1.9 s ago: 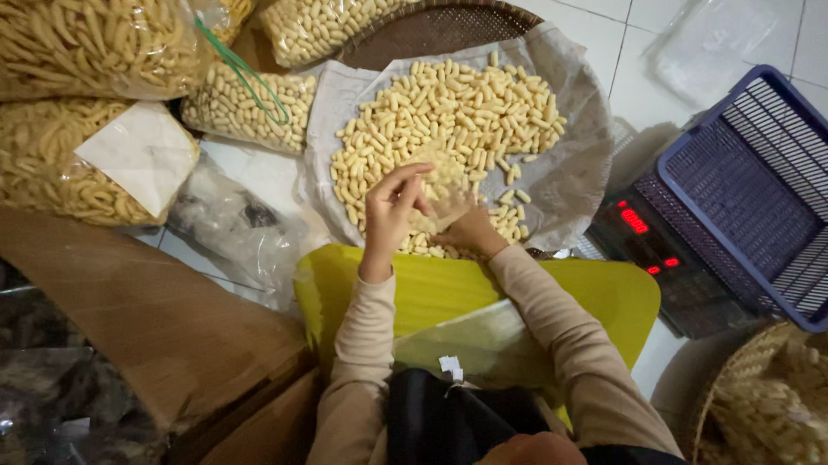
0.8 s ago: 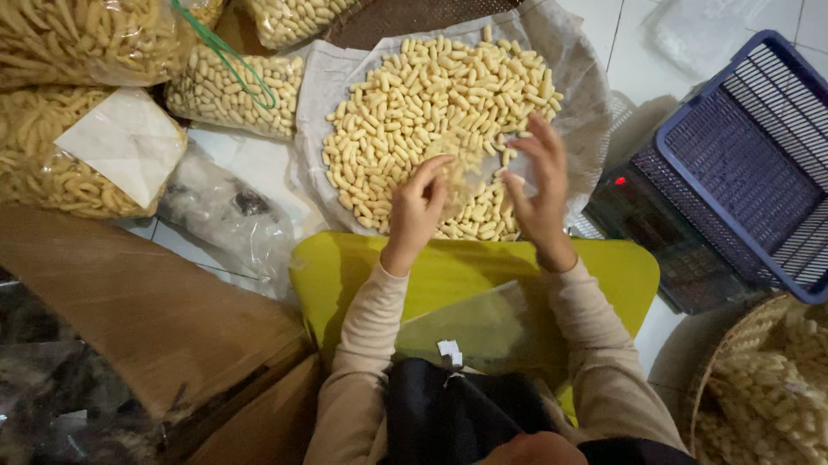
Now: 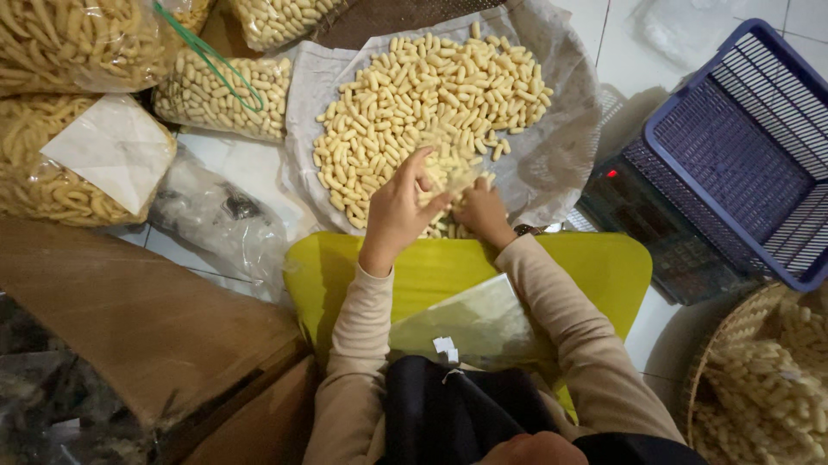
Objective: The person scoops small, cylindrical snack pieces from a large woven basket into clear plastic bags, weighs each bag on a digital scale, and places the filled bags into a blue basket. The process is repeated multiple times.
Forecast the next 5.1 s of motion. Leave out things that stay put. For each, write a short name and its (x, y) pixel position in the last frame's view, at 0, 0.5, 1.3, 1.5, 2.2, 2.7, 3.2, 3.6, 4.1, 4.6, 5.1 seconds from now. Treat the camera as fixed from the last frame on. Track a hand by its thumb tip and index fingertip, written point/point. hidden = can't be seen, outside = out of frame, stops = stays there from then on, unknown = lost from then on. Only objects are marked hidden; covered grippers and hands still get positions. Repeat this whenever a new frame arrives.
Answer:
clear plastic snack bag: (449, 172) (450, 158) (440, 146) (434, 142) (451, 157) (444, 147) (444, 147) (451, 152) (450, 146) (441, 142) (447, 156)
left hand: (454, 193)/(430, 147) (468, 201)/(463, 190) (437, 187)/(430, 179) (430, 185)/(423, 176) (464, 198)/(460, 189) (451, 185)/(446, 175) (445, 181)/(440, 171) (456, 187)/(452, 178) (456, 186)/(450, 175) (430, 169)/(423, 162) (437, 175)/(433, 167)
right hand: (442, 209)/(453, 183) (482, 156)/(490, 115) (467, 107)/(500, 54) (446, 147)/(448, 110) (477, 122)/(489, 94) (506, 129)/(529, 99) (452, 204)/(449, 184) (504, 139)/(507, 120) (515, 99)/(517, 96) (421, 192)/(420, 142) (476, 141)/(483, 125)

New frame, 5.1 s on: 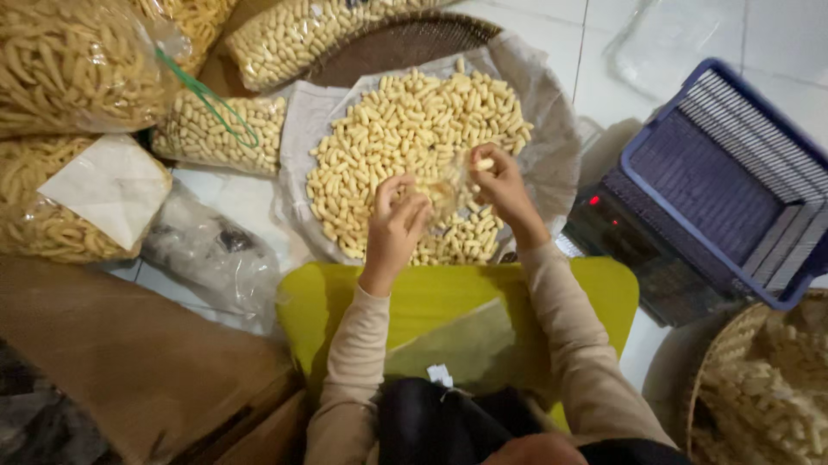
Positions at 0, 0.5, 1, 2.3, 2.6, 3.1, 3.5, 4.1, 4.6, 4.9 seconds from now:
clear plastic snack bag: (437, 191) (444, 193) (433, 195) (438, 213) (436, 214) (437, 213) (440, 213) (444, 212) stops
left hand: (429, 209)/(425, 202) (458, 216)/(430, 179) (458, 219)/(407, 195) (456, 232)/(408, 215) (454, 230)/(411, 212) (455, 231)/(412, 213) (454, 232)/(413, 214) (459, 231)/(419, 209) (460, 228)/(424, 210) (464, 224)/(425, 207)
right hand: (465, 175)/(471, 161) (507, 178)/(507, 166) (446, 256)/(449, 236) (483, 193)/(474, 193) (491, 180)/(481, 187) (451, 249)/(451, 226) (456, 237)/(455, 217) (529, 178)/(513, 182) (449, 228)/(457, 219) (456, 233)/(458, 229)

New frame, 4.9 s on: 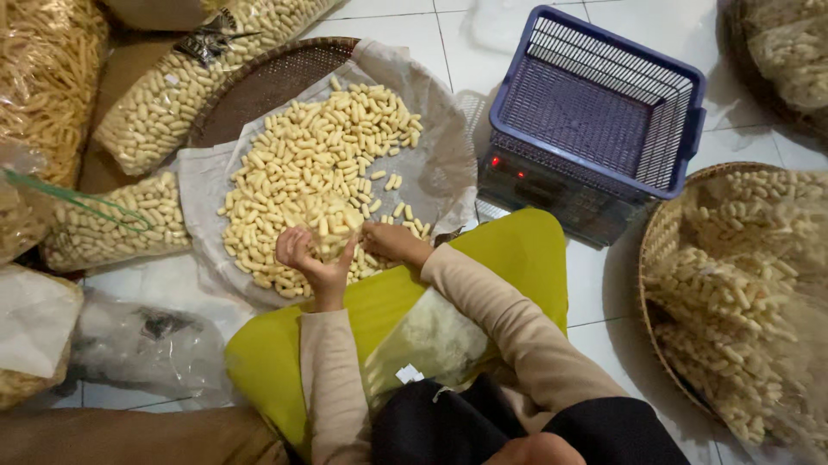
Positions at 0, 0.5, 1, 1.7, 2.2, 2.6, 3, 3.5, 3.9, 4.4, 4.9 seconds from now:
clear plastic snack bag: (333, 229) (339, 237) (335, 246) (344, 236) (485, 147) (574, 123) stops
left hand: (354, 236)/(305, 235) (365, 245)/(316, 240) (363, 242)/(324, 232) (368, 251)/(314, 221) (379, 290)/(370, 278) (445, 323)/(432, 294) (447, 327)/(437, 296) (444, 331)/(448, 311) (434, 293)/(434, 283) (438, 294)/(440, 290) (436, 293)/(438, 290)
right hand: (362, 245)/(364, 240) (350, 203)/(358, 202) (335, 216)/(344, 205) (377, 223)/(367, 220) (563, 176)/(543, 150) (592, 142)/(578, 139) (515, 167)/(516, 168) (372, 261)/(365, 242) (400, 215)/(395, 197) (551, 134)/(550, 118) (568, 116)/(581, 92)

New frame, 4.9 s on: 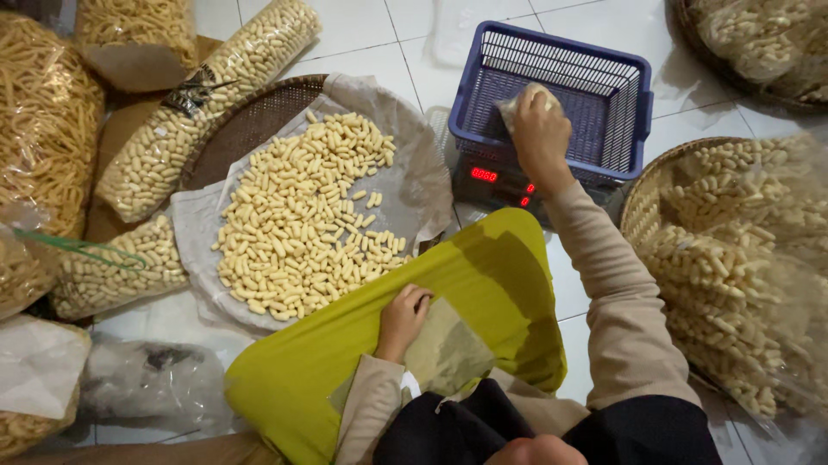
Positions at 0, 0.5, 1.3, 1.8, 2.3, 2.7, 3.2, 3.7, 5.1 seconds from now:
clear plastic snack bag: (527, 107) (527, 107) (527, 107) (527, 107) (527, 107) (527, 107) (527, 107) (527, 107) (792, 90)
right hand: (525, 111)/(533, 88) (377, 216)/(362, 198) (369, 254)/(365, 240) (375, 247)/(367, 239) (500, 145)/(499, 130) (510, 148)/(512, 132) (384, 272)/(382, 260) (386, 267)/(382, 256) outside/(810, 155)

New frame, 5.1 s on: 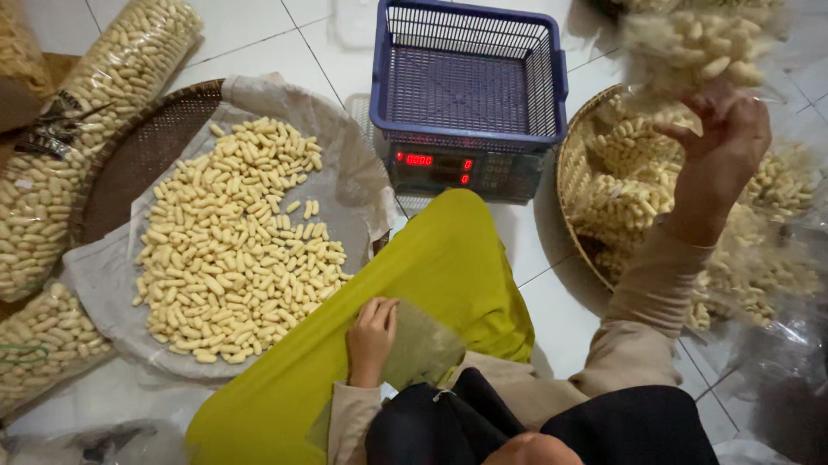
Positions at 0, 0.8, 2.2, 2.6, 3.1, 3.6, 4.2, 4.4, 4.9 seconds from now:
clear plastic snack bag: (696, 54) (629, 134) hidden hidden hidden hidden hidden hidden hidden
clear plastic snack bag: hidden (387, 366) (231, 266) (343, 321) (349, 323) (320, 329) (279, 297) (274, 308) (77, 350)
left hand: (394, 309)/(394, 301) (410, 328)/(397, 323) (267, 313)/(255, 318) (327, 306)/(310, 289) (332, 311)/(324, 287) (275, 309)/(254, 281) (344, 312)/(349, 312) (311, 312)/(313, 311) (37, 370)/(30, 355)
right hand: (749, 103)/(716, 110) (673, 126)/(663, 119) (317, 287)/(315, 273) (325, 292)/(334, 282) (327, 308)/(341, 290) (321, 302)/(325, 301) (290, 327)/(262, 307) (297, 334)/(259, 313) (239, 202)/(225, 163)

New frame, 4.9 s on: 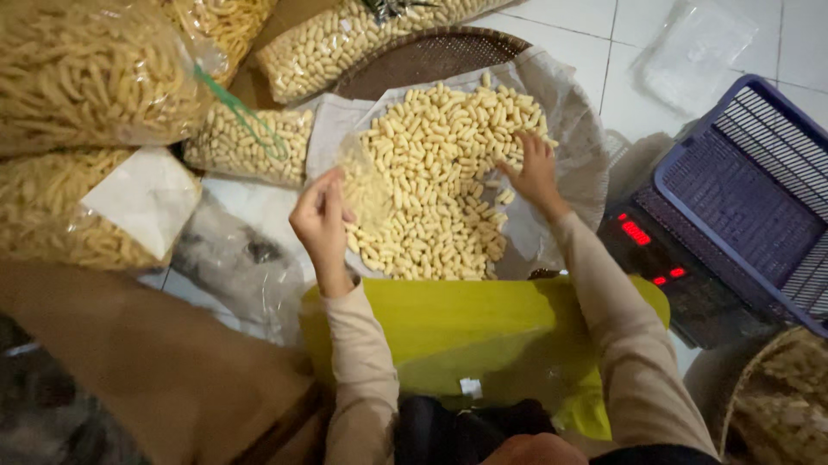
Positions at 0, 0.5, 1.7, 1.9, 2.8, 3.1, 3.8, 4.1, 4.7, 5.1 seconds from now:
clear plastic snack bag: (364, 187) (352, 188) (323, 181) (320, 186) (323, 179) (320, 183) (398, 181) (441, 173) (452, 186) (434, 189)
left hand: (337, 180)/(340, 167) (323, 195)/(325, 184) (287, 202)/(292, 190) (285, 205)/(289, 192) (293, 205)/(296, 192) (292, 207)/(295, 194) (390, 188)/(392, 172) (439, 177)/(440, 167) (432, 174)/(432, 156) (423, 173)/(428, 160)
right hand: (495, 161)/(515, 126) (470, 106)/(477, 89) (374, 128)/(372, 111) (405, 117)/(410, 111) (391, 151)/(395, 141) (386, 134)/(388, 122) (416, 189)/(418, 178) (489, 148)/(491, 143) (464, 187)/(492, 156) (437, 208)/(443, 185)

